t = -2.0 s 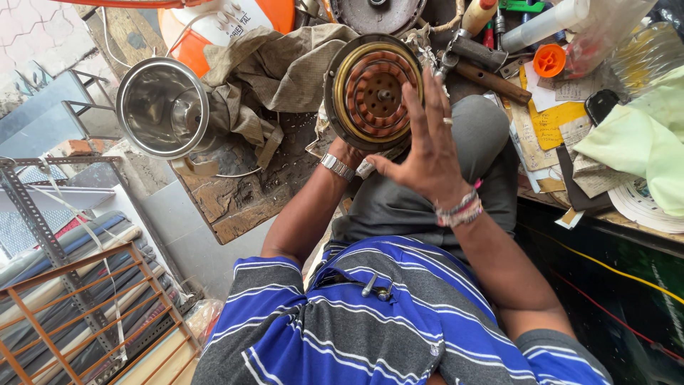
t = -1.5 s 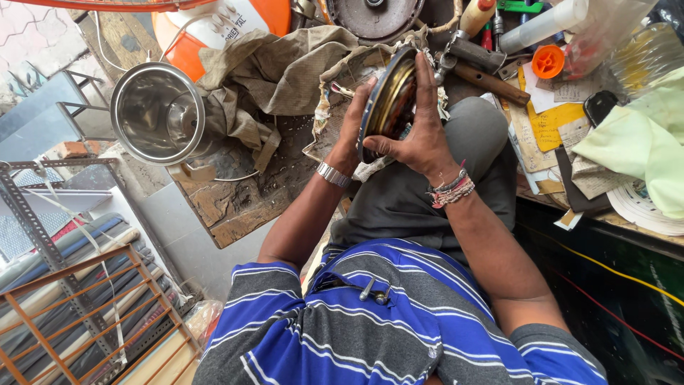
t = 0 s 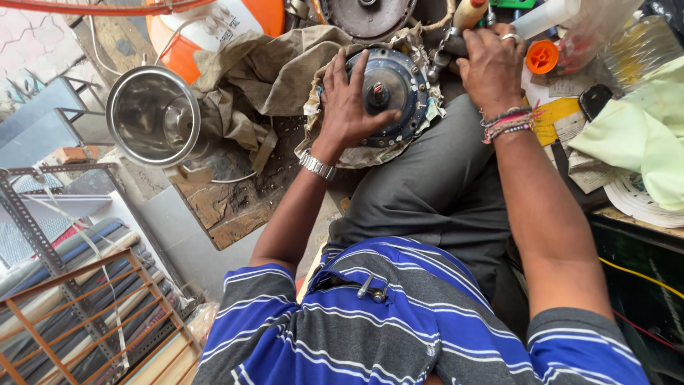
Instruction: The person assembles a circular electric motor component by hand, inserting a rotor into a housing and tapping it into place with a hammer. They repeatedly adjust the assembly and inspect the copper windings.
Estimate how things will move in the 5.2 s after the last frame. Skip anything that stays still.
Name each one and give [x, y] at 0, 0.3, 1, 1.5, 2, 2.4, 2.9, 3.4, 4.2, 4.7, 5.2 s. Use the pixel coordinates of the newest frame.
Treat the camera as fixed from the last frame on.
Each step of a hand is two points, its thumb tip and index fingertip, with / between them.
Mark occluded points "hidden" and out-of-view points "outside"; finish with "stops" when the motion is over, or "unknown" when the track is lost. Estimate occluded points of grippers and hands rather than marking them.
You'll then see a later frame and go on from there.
blue motor housing with copper-wound stator: [379, 96] [376, 96] [373, 101] [370, 109] stops
steel socket tube: [460, 45] [453, 37] [374, 83] [353, 76] [369, 78] [371, 80] [377, 82] [371, 75] [365, 80] stops
wooden-handled ball-peen hammer: [447, 64] [447, 64] [447, 64] [448, 76] [425, 65] [363, 161] [378, 169] [366, 191] [383, 140] [465, 90] [474, 93]
left hand: [395, 115]/[361, 54] [389, 120]/[361, 69] [386, 123]/[360, 70] [378, 83]/[375, 71] [386, 88]/[379, 79] [390, 90]/[383, 78] [395, 92]/[388, 78] [393, 91]/[386, 72] [378, 98]/[375, 83] [383, 96]/[378, 75] [384, 95]/[377, 72]
right hand: [461, 59]/[469, 32] [451, 50]/[459, 23] [384, 97]/[388, 63] [466, 87]/[467, 61] [455, 70]/[461, 23] [452, 108]/[466, 61] [463, 103]/[476, 45] [443, 119]/[441, 62] [416, 121]/[421, 62] [470, 98]/[473, 73] [393, 157]/[389, 158]

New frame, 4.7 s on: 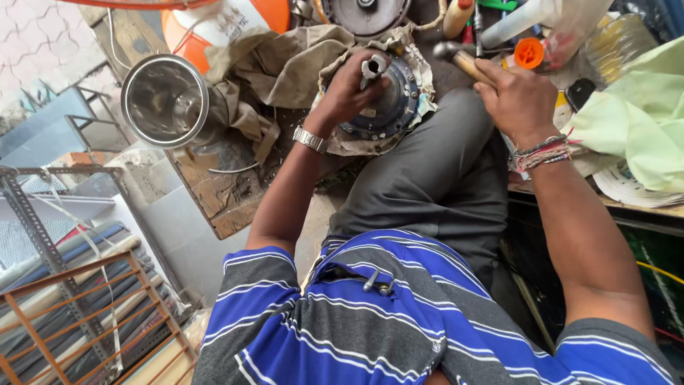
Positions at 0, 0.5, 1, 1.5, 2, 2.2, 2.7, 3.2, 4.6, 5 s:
blue motor housing with copper-wound stator: [378, 98] [378, 98] [378, 98] [378, 98] [378, 98] [378, 98] [378, 98] [378, 98] [375, 80] [307, 79]
steel socket tube: [372, 71] [375, 71] [372, 68] [370, 69] [372, 72] [371, 72] [373, 47] [440, 52] [483, 30] [483, 30]
left hand: [389, 86]/[384, 65] [390, 85]/[383, 63] [387, 85]/[381, 63] [387, 85]/[380, 63] [391, 85]/[382, 64] [388, 86]/[379, 60] [394, 35]/[363, 50] [354, 54]/[347, 60] [359, 62]/[345, 51] [283, 69]/[327, 58]
right hand: [474, 88]/[477, 64] [398, 147]/[394, 149] [386, 146]/[388, 147] [440, 25]/[443, 20] [415, 68]/[418, 65] [412, 72]/[415, 67] [365, 93]/[378, 64] [434, 68]/[435, 66] [441, 78]/[449, 59] [362, 140]/[371, 81]

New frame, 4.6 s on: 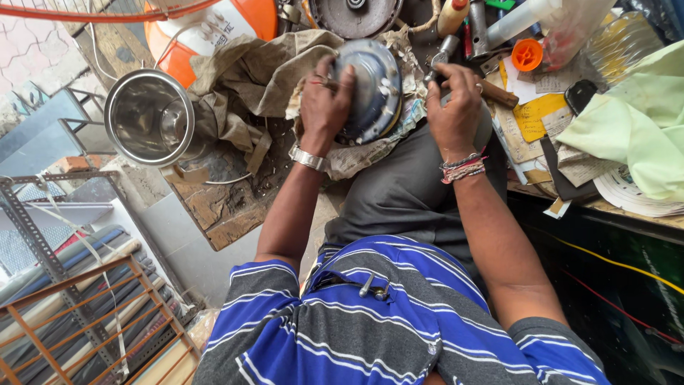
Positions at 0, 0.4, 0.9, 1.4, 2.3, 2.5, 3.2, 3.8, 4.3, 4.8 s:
blue motor housing with copper-wound stator: [363, 91] [287, 99] [296, 111] [323, 107] [354, 112] [342, 113] [323, 110] [342, 102] [345, 102] [360, 106]
brass-coloured rotor ring: hidden hidden [375, 72] [417, 74] [366, 109] [356, 111] [345, 103] [356, 91] [358, 90] [372, 105]
left hand: [347, 72]/[333, 59] [270, 83]/[314, 70] [271, 100]/[317, 74] [317, 92]/[353, 76] [328, 97]/[366, 81] [320, 100]/[356, 81] [315, 88]/[373, 78] [401, 132]/[398, 95] [344, 82]/[384, 77] [345, 94]/[373, 87]
right hand: [431, 86]/[438, 66] [354, 149]/[360, 90] [361, 140]/[363, 72] [382, 130]/[448, 29] [337, 177]/[382, 76] [363, 151]/[386, 97] [364, 152]/[371, 119] [402, 101]/[406, 89] [380, 124]/[399, 85] [357, 165]/[383, 74]

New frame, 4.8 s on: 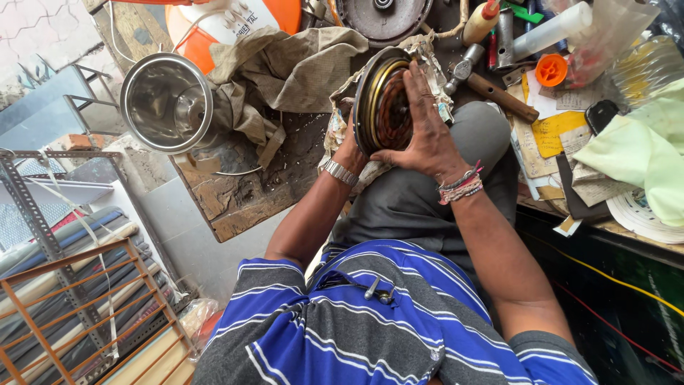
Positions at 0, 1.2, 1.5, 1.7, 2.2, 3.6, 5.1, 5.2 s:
blue motor housing with copper-wound stator: [384, 104] [373, 98] [364, 90] [367, 93] [371, 91] [415, 94] [401, 94] [401, 92]
brass-coloured rotor ring: [393, 104] [375, 99] [367, 90] [370, 91] [377, 91] hidden hidden hidden
left hand: [366, 91]/[394, 87] [353, 86]/[385, 77] [345, 71]/[397, 72] [349, 74]/[398, 75] [363, 91]/[392, 76] [377, 81]/[381, 69] [377, 87]/[365, 75] [376, 87]/[364, 74]
right hand: [374, 162]/[411, 73] [383, 144]/[408, 91] [371, 170]/[381, 144] [421, 114]/[427, 101] [412, 114]/[424, 94] [449, 107]/[438, 88] [505, 64]/[527, 45] [498, 65]/[525, 44]

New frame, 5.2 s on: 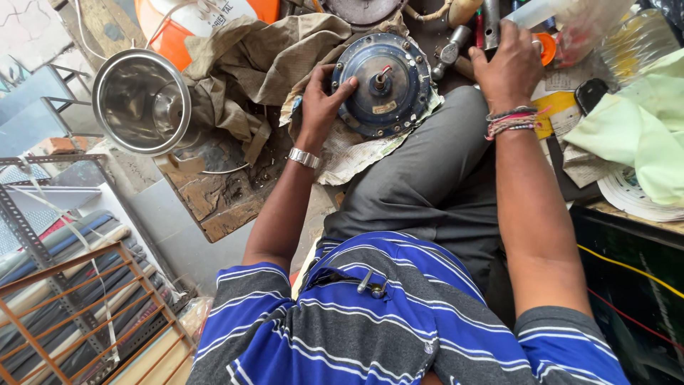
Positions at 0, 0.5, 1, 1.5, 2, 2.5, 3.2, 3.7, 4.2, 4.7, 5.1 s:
steel socket tube: [492, 25] [494, 30] [393, 52] [377, 80] [368, 74] [372, 74] [375, 72] [375, 72] [367, 78] [370, 77] [373, 76]
wooden-handled ball-peen hammer: [466, 67] [466, 67] [466, 67] [466, 67] [464, 73] [417, 78] [404, 90] [408, 80] [385, 96] [395, 91] [539, 77]
left hand: [355, 82]/[343, 70] [352, 83]/[338, 69] [353, 83]/[337, 68] [359, 90]/[344, 59] [385, 88]/[387, 63] [386, 93]/[376, 47] [387, 92]/[380, 51] [386, 92]/[379, 50] [385, 94]/[383, 61] [390, 91]/[385, 55] [384, 91]/[385, 63]
right hand: [479, 52]/[504, 29] [471, 51]/[477, 32] [378, 80]/[382, 50] [456, 78]/[464, 55] [486, 82]/[483, 65] [457, 94]/[478, 46] [427, 108]/[431, 72] [423, 113]/[432, 89] [410, 125]/[411, 76] [408, 125]/[413, 76] [409, 115]/[413, 56]

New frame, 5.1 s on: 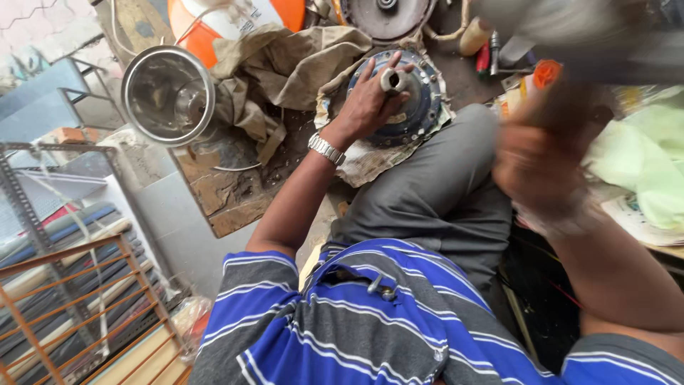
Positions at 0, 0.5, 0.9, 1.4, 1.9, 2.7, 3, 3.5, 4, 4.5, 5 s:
blue motor housing with copper-wound stator: [397, 98] [397, 98] [397, 98] [397, 98] [397, 98] [393, 97] [394, 99] [396, 100] [380, 94] [390, 102] [386, 97]
steel socket tube: [393, 81] [389, 81] [382, 74] [446, 84] [584, 31] hidden hidden hidden hidden hidden hidden
wooden-handled ball-peen hammer: [572, 80] [496, 81] [497, 74] [510, 80] stops
left hand: [404, 96]/[407, 69] [404, 97]/[401, 61] [400, 90]/[397, 57] [462, 101]/[464, 58] [375, 114]/[366, 75] [365, 92]/[341, 74] [371, 93]/[347, 73] [393, 89]/[363, 65] [365, 81]/[410, 79] [370, 88]/[395, 77] [366, 91]/[395, 82]
right hand: [433, 116]/[442, 60] [493, 101]/[506, 74] [522, 84]/[511, 75] [419, 108]/[434, 81] [579, 37]/[591, 32] [430, 77]/[436, 74] [429, 78]/[431, 72] [433, 83]/[438, 69] [429, 107]/[452, 71] [371, 156]/[397, 65] [387, 148]/[411, 92]

